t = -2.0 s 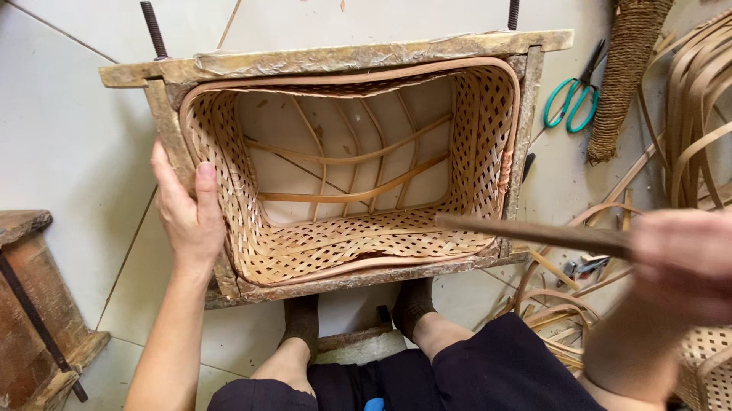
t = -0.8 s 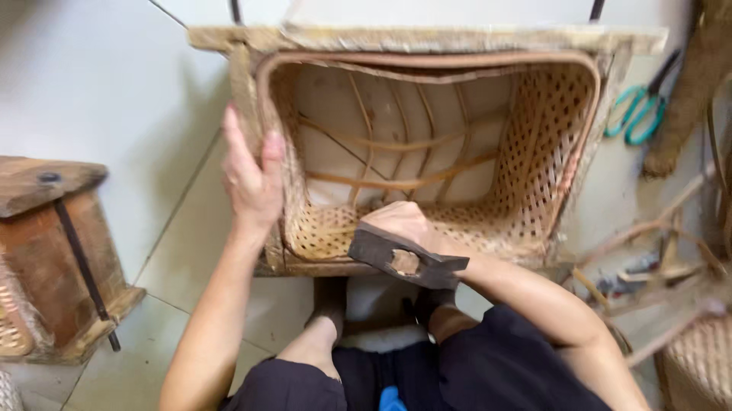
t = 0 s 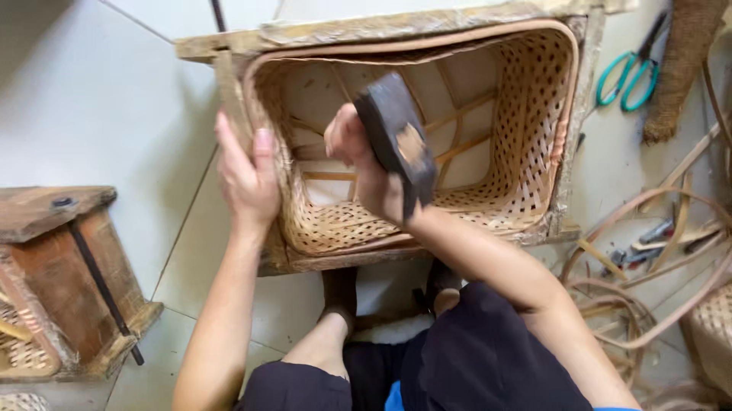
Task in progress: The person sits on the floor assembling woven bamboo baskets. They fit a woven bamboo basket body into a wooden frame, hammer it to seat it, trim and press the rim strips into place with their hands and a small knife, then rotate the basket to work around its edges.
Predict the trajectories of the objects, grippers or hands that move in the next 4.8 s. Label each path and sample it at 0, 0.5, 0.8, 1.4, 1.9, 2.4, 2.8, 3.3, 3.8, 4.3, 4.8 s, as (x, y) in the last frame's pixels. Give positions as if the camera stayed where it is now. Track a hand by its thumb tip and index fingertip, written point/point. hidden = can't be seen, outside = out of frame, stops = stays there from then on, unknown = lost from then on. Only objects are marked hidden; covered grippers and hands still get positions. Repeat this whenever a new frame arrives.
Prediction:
claw hammer with wooden handle: (389, 148) (397, 148) (434, 143) (367, 164) (404, 172) (406, 172) (394, 164) (392, 164) (657, 115) (583, 127) (583, 127)
pale wooden frame with woven basket: (406, 139) (387, 149) (385, 151) (383, 147) (388, 141) (389, 141) (388, 139) (389, 136) (393, 138) (387, 138) (410, 128)
left hand: (264, 136)/(221, 110) (242, 144)/(204, 118) (233, 143)/(202, 120) (226, 146)/(198, 121) (232, 138)/(210, 109) (232, 139)/(211, 108) (233, 135)/(209, 105) (235, 131)/(208, 106) (235, 129)/(221, 103) (244, 160)/(234, 126) (239, 154)/(214, 117)
right hand: (351, 135)/(343, 161) (364, 128)/(352, 162) (398, 122)/(369, 147) (322, 153)/(320, 131) (358, 180)/(352, 165) (373, 184)/(351, 166) (370, 168)/(335, 146) (366, 170)/(333, 141) (623, 126)/(650, 107) (555, 121)/(559, 106) (571, 132)/(571, 108)

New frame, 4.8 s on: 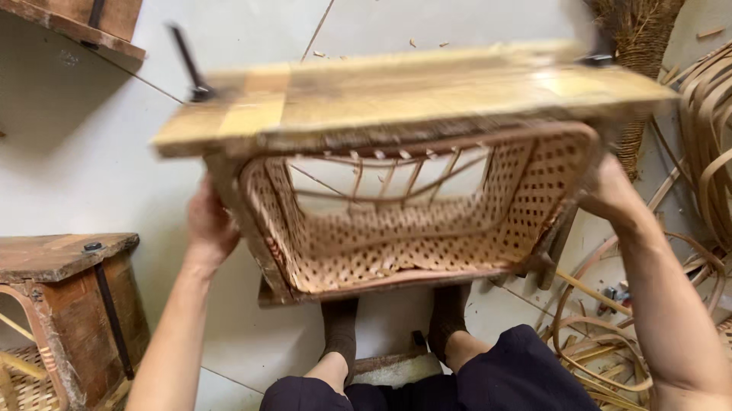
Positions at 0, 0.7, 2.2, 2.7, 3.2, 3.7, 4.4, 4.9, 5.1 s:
pale wooden frame with woven basket: (406, 183) (386, 175) (407, 147) (411, 139) (406, 149) (356, 180) outside (160, 394) (185, 406)
reddish wooden frame with woven basket: (51, 325) (51, 325) outside outside outside (20, 227) stops
straw hand broom: (640, 51) (640, 51) (640, 51) (640, 51) (640, 51) (640, 51) (640, 51) (640, 51) (660, 40)
left hand: (255, 207)/(237, 177) (251, 211)/(239, 199) (137, 341)/(61, 367) (101, 326)/(60, 342) (67, 200)/outside (281, 215)/(245, 183) outside (278, 326)/(251, 302) (291, 328)/(273, 308)
right hand: (552, 184)/(550, 164) (521, 174)/(525, 162) (520, 153)/(505, 143) (524, 152)/(507, 146) (535, 165)/(515, 162) (525, 156)/(507, 152) (258, 278)/(252, 265) (482, 117)/(487, 93) (627, 109)/(670, 86)

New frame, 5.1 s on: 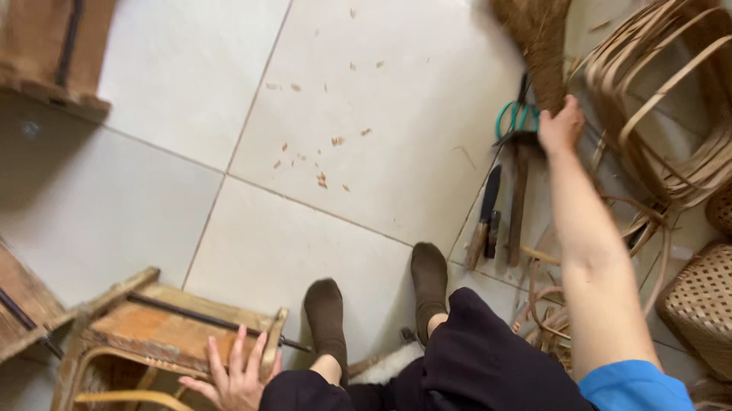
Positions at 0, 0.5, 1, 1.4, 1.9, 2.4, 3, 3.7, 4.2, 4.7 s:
straw hand broom: (543, 40) (537, 104) (386, 277) (509, 74) (333, 206) (444, 9) outside outside stops
left hand: (276, 352)/(256, 335) (240, 342)/(221, 337) (237, 332)/(218, 330) (235, 334)/(217, 332) (236, 333)/(217, 331) (238, 333)/(218, 329) (241, 324)/(219, 316) (246, 134)/(234, 113) (220, 55)/(167, 33) (216, 53)/(169, 34)
right hand: (536, 99)/(564, 75) (526, 161)/(545, 130) (491, 249)/(459, 222) (606, 109)/(609, 71) (437, 202)/(409, 182) (497, 105)/(499, 70) (479, 7)/outside (485, 139)/(477, 131) outside outside

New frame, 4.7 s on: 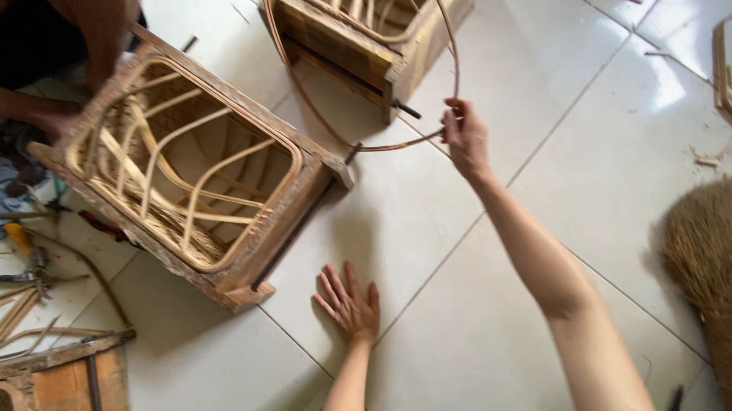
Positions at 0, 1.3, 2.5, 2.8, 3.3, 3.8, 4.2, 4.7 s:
thin bamboo hoop: (364, 57) (236, 8) stops
brown wooden frame with woven basket: (366, 40) (399, 66) (519, 320) (506, 392) (506, 395) outside outside outside
bunch of bamboo bracing strips: (372, 11) (372, 11) (574, 374) outside outside outside outside outside
left hand: (373, 278)/(342, 256) (372, 283)/(341, 259) (458, 392)/(477, 382) outside outside outside outside outside
right hand: (444, 101)/(443, 91) (419, 102)/(435, 68) outside outside outside outside outside outside

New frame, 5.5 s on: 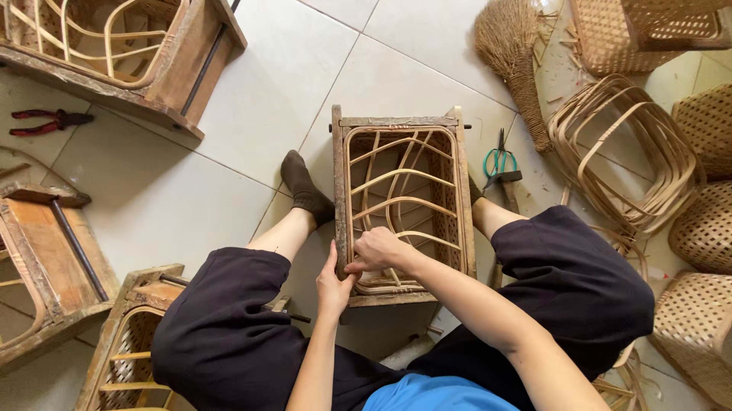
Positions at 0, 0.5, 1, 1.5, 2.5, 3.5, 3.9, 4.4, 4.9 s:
brown wooden frame with woven basket: (403, 205) (403, 205) (403, 205) (403, 205) (407, 208) (406, 208) (408, 205) (416, 197) (414, 198)
bunch of bamboo bracing strips: (403, 200) (400, 202) (405, 173) (416, 141) (441, 196) (421, 194) (441, 203) (451, 195) (453, 194)
left hand: (359, 271)/(332, 239) (357, 230)/(328, 208) (355, 229)/(330, 209) (354, 229)/(330, 210) (353, 229)/(330, 210) (352, 229)/(329, 210) (357, 232)/(334, 212) (364, 228)/(336, 208) (364, 226)/(337, 206)
right hand: (348, 271)/(372, 255) (346, 221)/(361, 216) (347, 198)/(360, 188) (354, 169)/(363, 160) (425, 148)/(423, 154) (410, 150)/(410, 160) (427, 153)/(423, 155) (428, 154)/(436, 157) (426, 145)/(428, 148)

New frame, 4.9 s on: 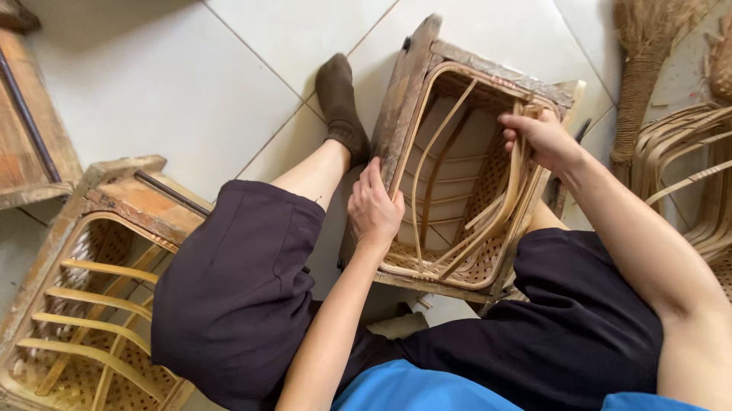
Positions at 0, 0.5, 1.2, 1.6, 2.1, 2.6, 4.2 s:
brown wooden frame with woven basket: (463, 177) (462, 175) (459, 176) (459, 162) (459, 162) (459, 162) (451, 184)
bunch of bamboo bracing strips: (509, 188) (479, 170) (522, 117) (435, 118) outside outside hidden
pair of long bamboo strips: (435, 177) (435, 177) (435, 177) (435, 177) (435, 177) (435, 177) (639, 120)
left hand: (397, 190)/(374, 157) (394, 186)/(371, 155) (433, 183)/(395, 137) (484, 165)/(478, 153) outside outside (389, 164)/(367, 140)
right hand: (503, 116)/(503, 121) (482, 115)/(478, 107) (494, 94)/(489, 109) (396, 71)/(390, 20) (381, 111)/(375, 99) (379, 130)/(373, 120) (589, 146)/(609, 131)

